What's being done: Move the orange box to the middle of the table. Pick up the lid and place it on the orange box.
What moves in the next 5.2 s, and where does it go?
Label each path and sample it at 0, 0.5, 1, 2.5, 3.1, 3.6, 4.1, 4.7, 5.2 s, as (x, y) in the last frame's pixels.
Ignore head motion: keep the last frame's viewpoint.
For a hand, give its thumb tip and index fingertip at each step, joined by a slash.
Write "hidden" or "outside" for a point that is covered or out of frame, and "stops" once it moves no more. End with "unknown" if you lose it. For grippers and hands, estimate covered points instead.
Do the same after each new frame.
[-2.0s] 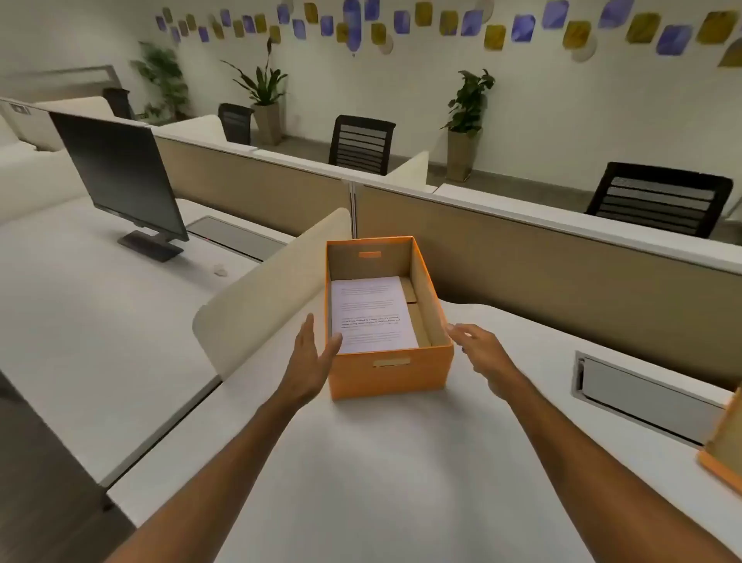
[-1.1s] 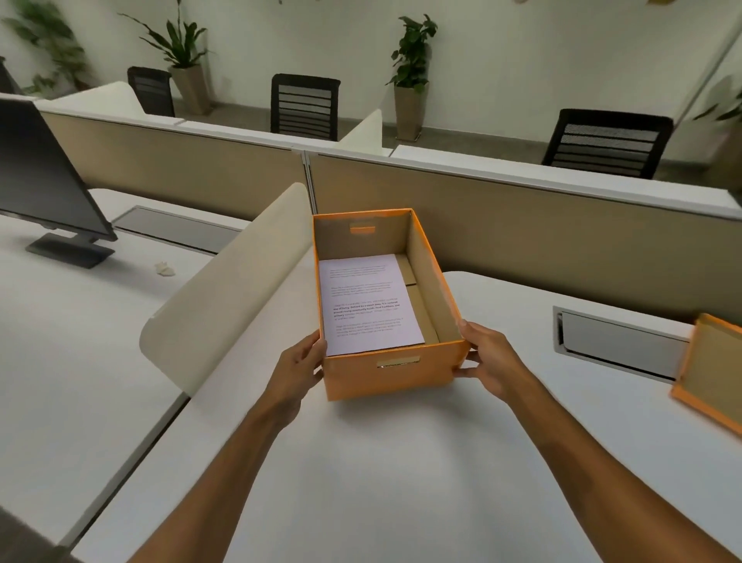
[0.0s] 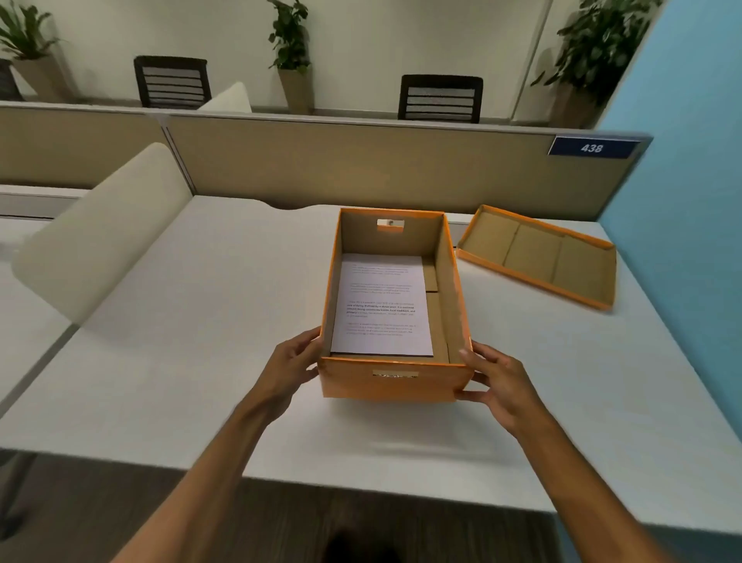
orange cardboard box: (393, 310) (392, 336) (379, 322) stops
orange box lid: (538, 255) (538, 255) (538, 255) (538, 255) (537, 250) (538, 244) (540, 218) (578, 147) (527, 172)
left hand: (330, 333)/(339, 324) (324, 369)/(327, 354) (315, 363)/(304, 344) (558, 288)/(533, 285) (559, 285)/(559, 287) (556, 266)/(541, 265) (576, 239)/(555, 235) (561, 203)/(522, 198) (466, 217)/(459, 217)
right hand: (462, 352)/(458, 342) (459, 388)/(458, 375) (480, 380)/(477, 379) (626, 298)/(622, 295) (611, 293)/(608, 289) (610, 280)/(607, 281) (582, 282)/(592, 264) (647, 223)/(650, 210) (617, 236)/(604, 225)

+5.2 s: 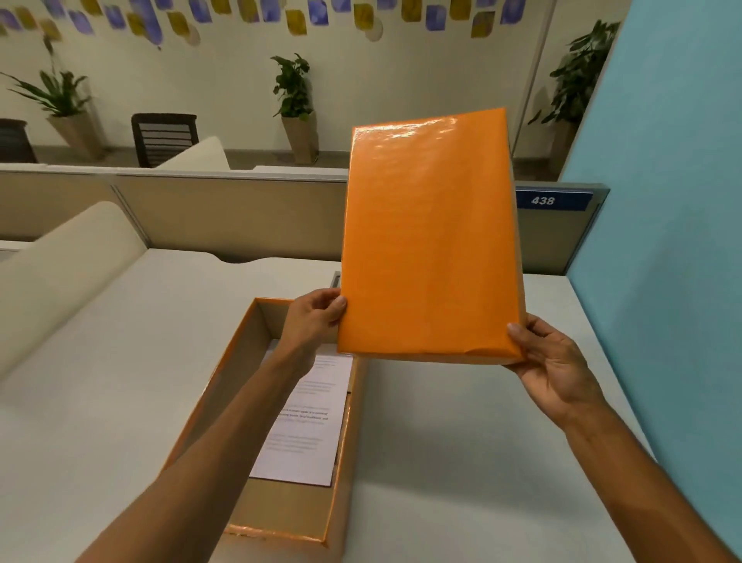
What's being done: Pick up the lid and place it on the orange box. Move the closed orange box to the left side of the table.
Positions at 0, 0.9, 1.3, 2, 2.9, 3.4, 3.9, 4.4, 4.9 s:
orange cardboard box: (278, 430) (278, 430) (278, 430) (278, 430) (278, 430) (278, 430) (278, 430) (278, 430) (307, 514)
orange box lid: (431, 240) (264, 373) (250, 403) (255, 415) (278, 408) (282, 411) (278, 412) (260, 411) (263, 409)
left hand: (343, 297)/(345, 294) (160, 399)/(180, 395) (149, 439)/(165, 432) (160, 450)/(175, 447) (217, 338)/(228, 330) (227, 337)/(232, 333) (216, 344)/(219, 336) (184, 422)/(198, 401) (188, 427)/(192, 403)
right hand: (512, 325)/(508, 306) (347, 438)/(358, 429) (330, 470)/(342, 460) (330, 474)/(348, 463) (325, 353)/(355, 324) (331, 347)/(359, 324) (327, 359)/(360, 330) (325, 432)/(350, 408) (323, 449)/(348, 420)

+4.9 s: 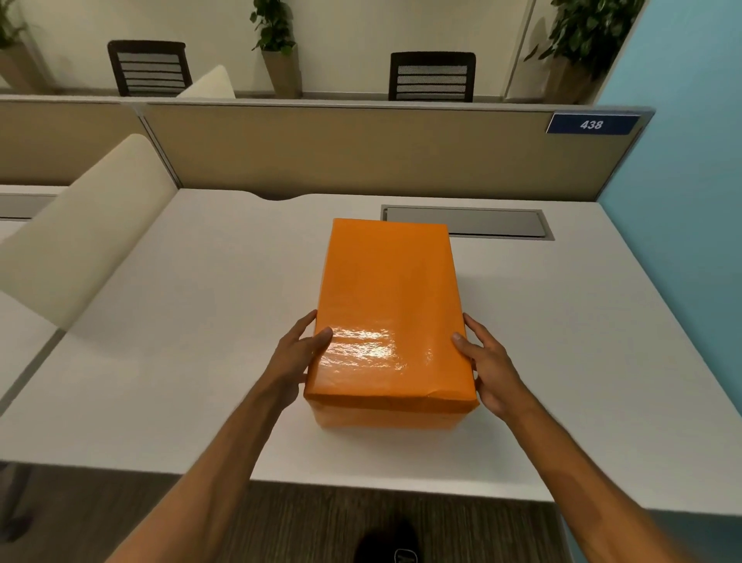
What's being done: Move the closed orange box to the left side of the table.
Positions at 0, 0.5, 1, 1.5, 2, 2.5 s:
orange cardboard box: (390, 413) (367, 396) (293, 357) (179, 293) (151, 262) (151, 255)
orange box lid: (391, 309) (362, 292) (288, 259) (193, 213) (162, 195) (162, 193)
left hand: (330, 325)/(316, 311) (300, 309)/(284, 294) (222, 277)/(220, 273) (130, 224)/(139, 222) (108, 208)/(118, 212) (108, 201)/(119, 205)
right hand: (453, 335)/(461, 316) (427, 312)/(433, 292) (349, 274)/(360, 270) (244, 235)/(262, 234) (200, 207)/(221, 209) (200, 204)/(217, 207)

